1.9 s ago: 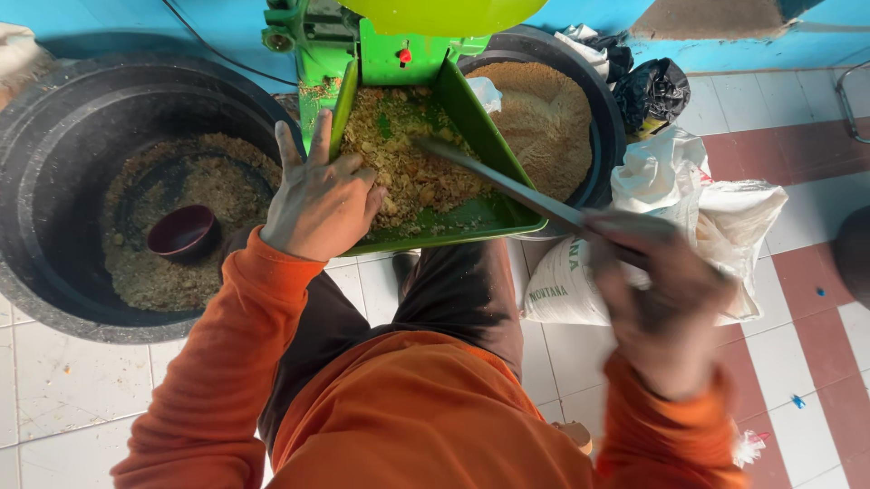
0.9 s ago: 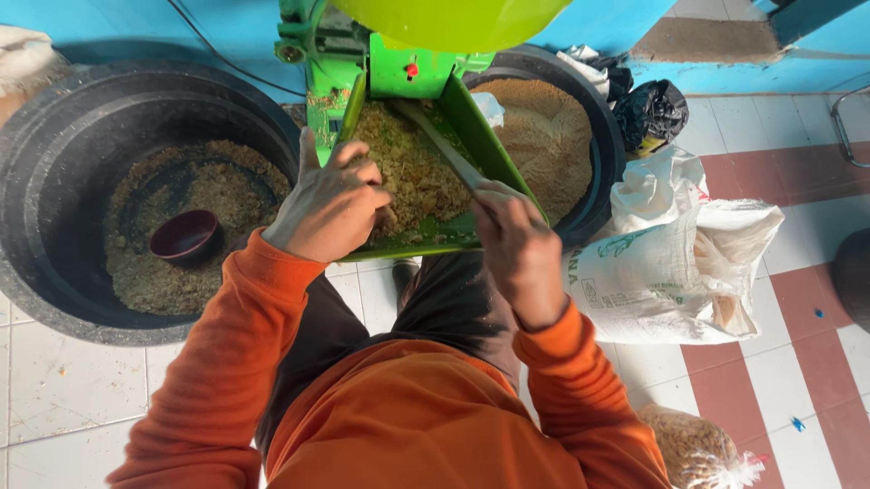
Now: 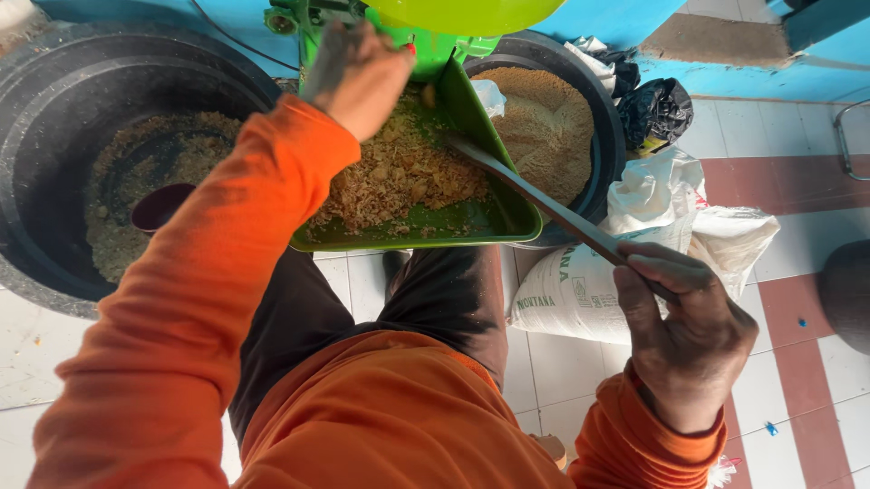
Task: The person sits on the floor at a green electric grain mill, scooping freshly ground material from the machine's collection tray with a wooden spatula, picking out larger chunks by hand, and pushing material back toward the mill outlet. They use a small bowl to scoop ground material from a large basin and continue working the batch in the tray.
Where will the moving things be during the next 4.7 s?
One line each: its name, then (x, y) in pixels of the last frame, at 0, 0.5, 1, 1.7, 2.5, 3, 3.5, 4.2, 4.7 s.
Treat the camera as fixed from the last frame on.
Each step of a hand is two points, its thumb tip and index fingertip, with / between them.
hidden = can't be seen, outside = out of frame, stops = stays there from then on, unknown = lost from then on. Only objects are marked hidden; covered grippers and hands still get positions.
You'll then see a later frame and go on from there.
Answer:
wooden spatula: (551, 206) (538, 202) (545, 204) (479, 166) (609, 258) (471, 158) (528, 204) (441, 194) (438, 159)
left hand: (388, 69)/(388, 69) (365, 83)/(360, 85) (368, 93)/(362, 96) (256, 130)/(237, 129) (181, 358)/(170, 351) (287, 216)/(290, 206) (354, 133)/(349, 135) (351, 169)/(315, 200) (354, 147)/(342, 152)
right hand: (615, 270)/(633, 262) (598, 266)/(616, 256) (604, 271)/(625, 261) (503, 213)/(518, 206) (697, 313)/(722, 296) (505, 206)/(515, 199) (625, 275)/(643, 270) (472, 227)/(490, 227) (459, 209)/(470, 207)

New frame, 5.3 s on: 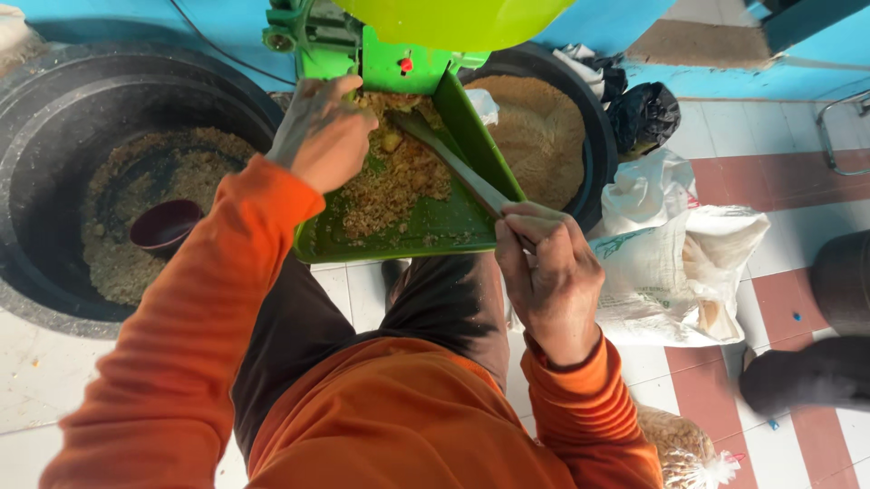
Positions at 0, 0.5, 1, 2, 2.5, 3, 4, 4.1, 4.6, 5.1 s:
wooden spatula: (469, 178) (437, 173) (483, 189) (568, 197) (365, 52) (361, 91) (297, 98) (299, 98) (289, 107) (296, 110)
left hand: (356, 135)/(374, 125) (349, 170)/(359, 157) (377, 178)/(371, 176) (507, 195)/(507, 179) (389, 79)/(388, 76) (382, 110)/(376, 106) (333, 113)/(332, 106) (339, 118)/(334, 112) (330, 122)/(329, 112) (338, 129)/(337, 116)
right hand: (497, 221)/(509, 218) (463, 228)/(475, 223) (513, 232)/(526, 231) (633, 221)/(667, 209) (422, 188)/(403, 179) (407, 168)/(399, 146) (375, 222)/(336, 204) (383, 199)/(351, 182) (409, 208)/(371, 205) (422, 231)/(392, 221)

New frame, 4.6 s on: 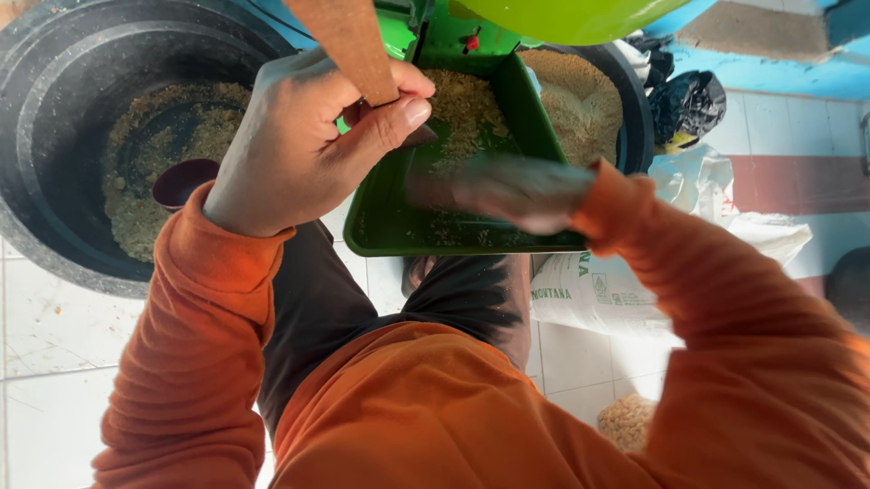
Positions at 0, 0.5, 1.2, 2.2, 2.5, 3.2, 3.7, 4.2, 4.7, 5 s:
wooden spatula: (377, 88) (380, 91) (407, 78) (534, 206) (508, 173) (523, 169) (505, 172) (508, 164) (548, 184) (522, 168)
left hand: (422, 110)/(419, 97) (425, 117)/(422, 101) (442, 104)/(438, 96) (468, 179)/(467, 130) (463, 195)/(430, 175) (445, 140)/(426, 143) (430, 169)/(422, 158) (435, 182)/(428, 156) (448, 194)/(433, 159) (446, 197)/(430, 168)
right hand: (469, 201)/(424, 192) (480, 227)/(441, 209) (485, 136)/(475, 111) (590, 258)/(650, 250) (539, 238)/(588, 243) (549, 217)/(596, 221) (519, 231)/(562, 239) (518, 230)/(556, 228) (573, 240)/(613, 247) (535, 221)/(573, 224)

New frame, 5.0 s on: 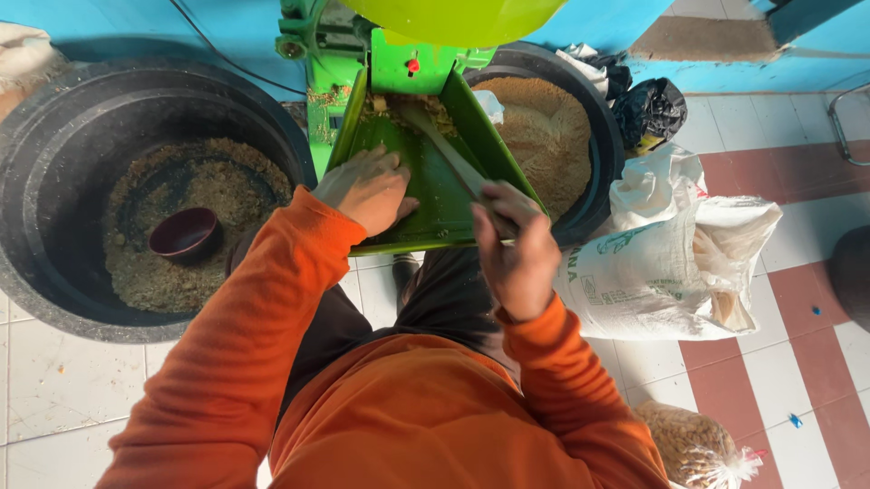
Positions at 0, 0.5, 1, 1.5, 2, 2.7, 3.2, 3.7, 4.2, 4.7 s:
wooden spatula: (459, 166) (469, 171) (485, 176) (487, 166) (475, 174) (453, 160) (462, 174) (460, 163) (463, 164) (442, 174)
left hand: (413, 207)/(397, 184) (406, 200)/(401, 182) (412, 201)/(400, 185) (404, 194)/(397, 192) (406, 192)/(401, 191) (414, 213)/(404, 209) (406, 210)/(405, 200) (406, 212)/(398, 211) (411, 211)/(379, 223) (416, 212)/(390, 220)
right hand: (479, 210)/(507, 207) (511, 216)/(543, 212) (506, 216)/(538, 217) (524, 224)/(551, 219) (497, 219)/(525, 218) (490, 221)/(517, 215) (489, 222)/(517, 220) (489, 214)/(510, 209) (496, 217)/(523, 212) (457, 213)/(485, 207)

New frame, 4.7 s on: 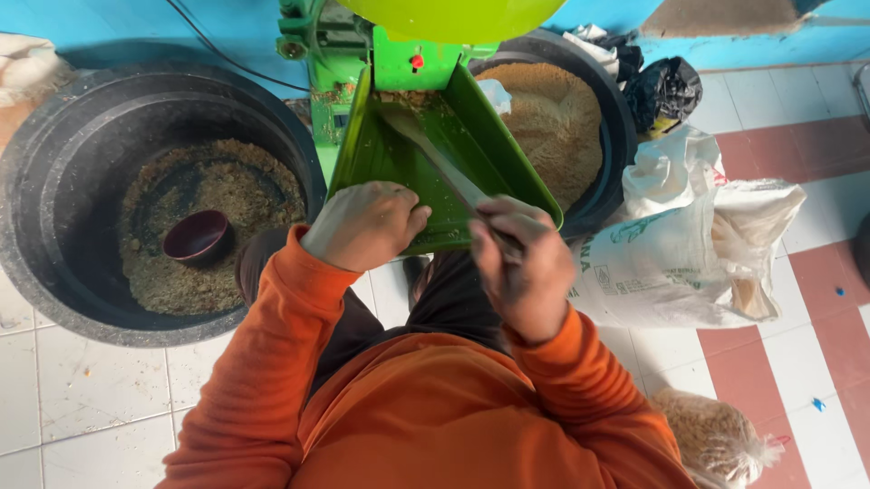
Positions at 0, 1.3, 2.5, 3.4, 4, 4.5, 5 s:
wooden spatula: (453, 175) (460, 152) (477, 167) (472, 158) (437, 171) (471, 158) (457, 150)
left hand: (426, 213)/(400, 222) (424, 213)/(411, 209) (425, 212)/(415, 202) (424, 213)/(410, 209) (426, 212)/(407, 211) (424, 215)/(412, 209) (424, 212)/(414, 207)
right hand: (470, 215)/(499, 208) (494, 211)/(516, 203) (502, 208)/(524, 205) (507, 212)/(523, 207) (473, 221)/(490, 208) (508, 210)/(522, 201) (484, 200)/(495, 186)

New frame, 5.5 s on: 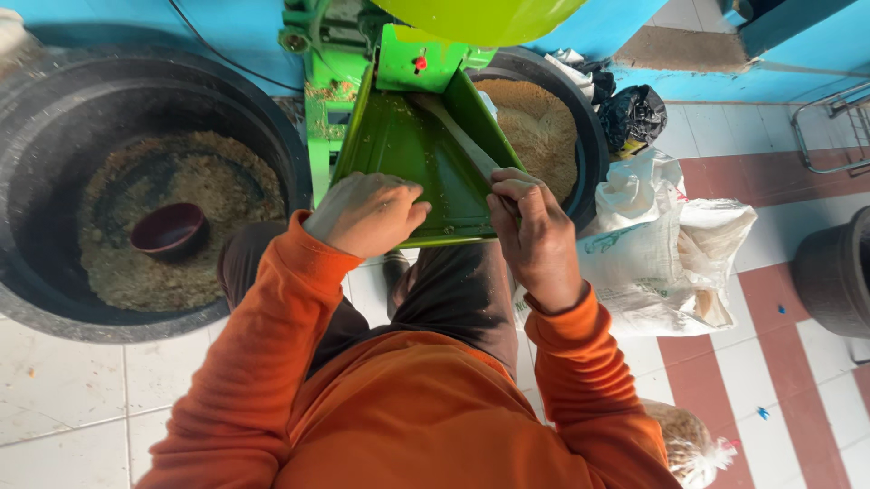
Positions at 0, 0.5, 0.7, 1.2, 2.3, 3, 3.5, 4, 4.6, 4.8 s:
wooden spatula: (469, 147) (465, 152) (450, 152) (464, 148) (534, 147) (510, 158) (495, 166) (477, 133) (345, 103) hidden
left hand: (423, 208)/(409, 207) (424, 207)/(408, 205) (423, 210)/(409, 206) (422, 208)/(414, 200) (404, 174)/(402, 159) (332, 161)/(323, 124) (275, 177)/(256, 143) (108, 231)/(81, 222) (101, 201)/(76, 203) (101, 206)/(69, 204)
right hand: (499, 202)/(509, 187) (482, 203)/(493, 193) (467, 208)/(473, 195) (483, 204)/(488, 191) (600, 219)/(604, 210) (586, 223)/(593, 215) (602, 227)/(607, 219) (606, 206)/(597, 183) (137, 225)/(171, 242) (123, 200)/(173, 184)

